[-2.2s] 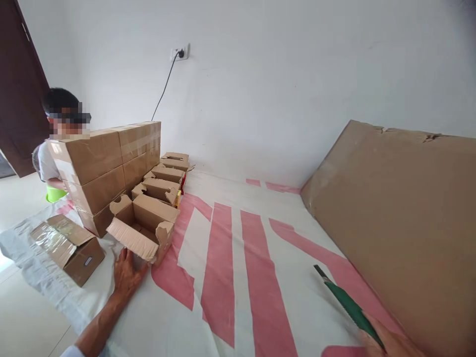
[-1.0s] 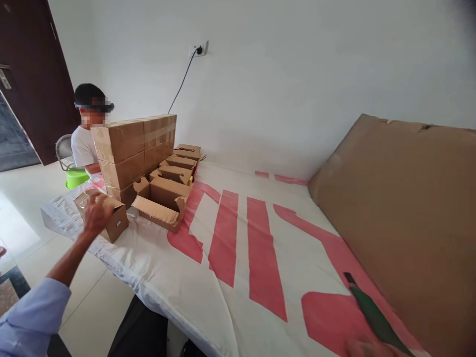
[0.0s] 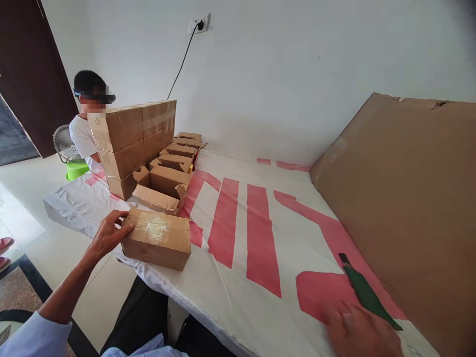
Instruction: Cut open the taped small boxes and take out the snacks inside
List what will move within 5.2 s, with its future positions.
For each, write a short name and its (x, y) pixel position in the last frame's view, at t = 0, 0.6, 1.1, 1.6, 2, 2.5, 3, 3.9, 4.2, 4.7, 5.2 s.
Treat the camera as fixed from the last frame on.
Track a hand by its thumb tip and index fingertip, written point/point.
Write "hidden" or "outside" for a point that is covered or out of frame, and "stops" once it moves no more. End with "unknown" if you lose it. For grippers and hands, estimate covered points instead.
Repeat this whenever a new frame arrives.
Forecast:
small taped cardboard box: (157, 239) (182, 245) (181, 243) (183, 246) (183, 247) (183, 247) (182, 246) (184, 244) (183, 242) (182, 240) (183, 236)
green utility knife: (364, 291) (364, 291) (358, 280) (280, 253) (196, 223) (190, 223) (184, 219) (269, 246) (293, 254) (357, 315) (368, 335)
left hand: (133, 222)/(131, 214) (148, 226)/(151, 228) (153, 227)/(150, 228) (152, 231)/(156, 226) (152, 232)/(157, 225) (152, 231)/(157, 225) (153, 232)/(157, 226) (158, 220)/(156, 227) (159, 219)/(157, 225) (161, 217)/(156, 224) (165, 211)/(167, 207)

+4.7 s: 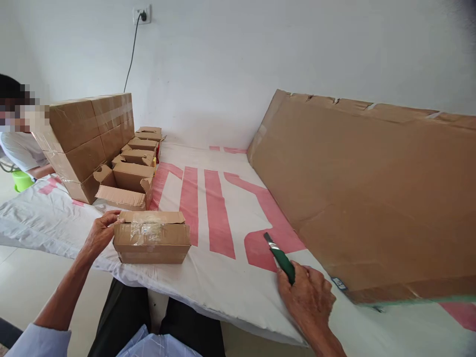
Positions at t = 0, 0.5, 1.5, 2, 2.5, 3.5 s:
small taped cardboard box: (152, 237) (151, 234) (151, 238) (150, 242) (159, 247) (157, 249)
green utility knife: (282, 260) (288, 273) stops
left hand: (127, 220)/(124, 227) (129, 213)/(133, 208) (120, 221)/(127, 215) (122, 231)/(125, 219) (119, 242)/(125, 224) (120, 248)/(125, 225)
right hand: (281, 266)/(284, 260) (176, 238)/(177, 222) (176, 268)/(167, 268) (169, 236)/(171, 222) (194, 229)/(191, 226) (168, 254)/(164, 252)

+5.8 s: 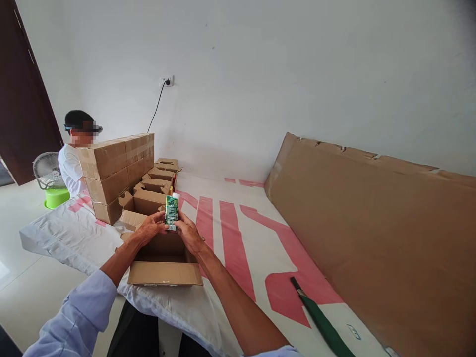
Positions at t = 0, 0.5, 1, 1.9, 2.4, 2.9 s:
small taped cardboard box: (165, 258) (165, 258) (165, 258) (165, 258) (168, 258) (149, 294)
green and white drink carton: (172, 211) (172, 212) (174, 213) (174, 214) (219, 215) (218, 256)
left hand: (171, 229)/(175, 213) (170, 232)/(175, 214) (170, 232)/(173, 213) (171, 234)/(174, 213) (141, 254)/(143, 241) (117, 268)/(131, 259)

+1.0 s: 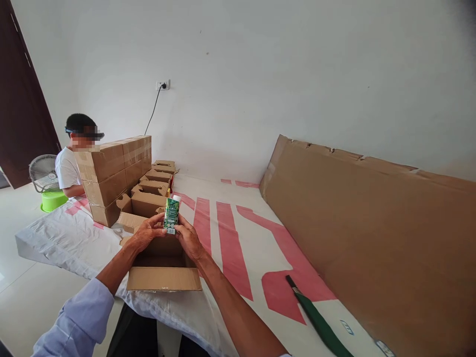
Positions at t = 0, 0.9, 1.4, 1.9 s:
small taped cardboard box: (164, 262) (164, 262) (166, 260) (148, 296)
green and white drink carton: (172, 214) (172, 216) (217, 217) (218, 259)
left hand: (168, 233)/(171, 214) (169, 235)/(172, 215) (139, 256)/(141, 243) (116, 271)/(130, 261)

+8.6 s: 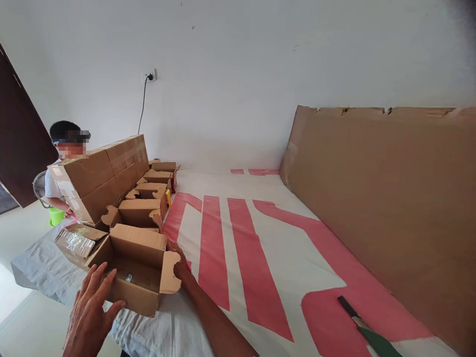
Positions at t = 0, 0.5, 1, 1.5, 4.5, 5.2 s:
small taped cardboard box: (134, 268) (134, 268) (132, 268) (134, 266) (153, 211) (137, 225)
left hand: (118, 294)/(115, 270) (119, 295)/(119, 274) (119, 298)/(119, 277) (129, 290)/(124, 279) (152, 222)/(148, 216) (125, 232)/(127, 219)

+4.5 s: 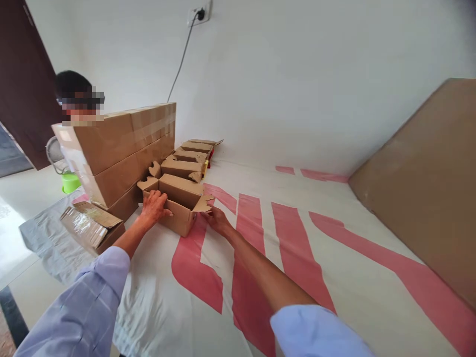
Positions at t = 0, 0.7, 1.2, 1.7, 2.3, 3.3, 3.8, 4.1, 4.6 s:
small taped cardboard box: (176, 202) (159, 222) (163, 217) stops
small taped cardboard box: (91, 228) (91, 228) (94, 236) (118, 254) (178, 337) (167, 316) (188, 348) outside outside
left hand: (171, 213)/(166, 205) (139, 224)/(143, 208) (87, 209)/(79, 208) (101, 231)/(93, 228) (126, 310)/(131, 305) (137, 288)/(137, 282) (137, 323)/(142, 318) (138, 328)/(144, 324) (140, 327)/(150, 314)

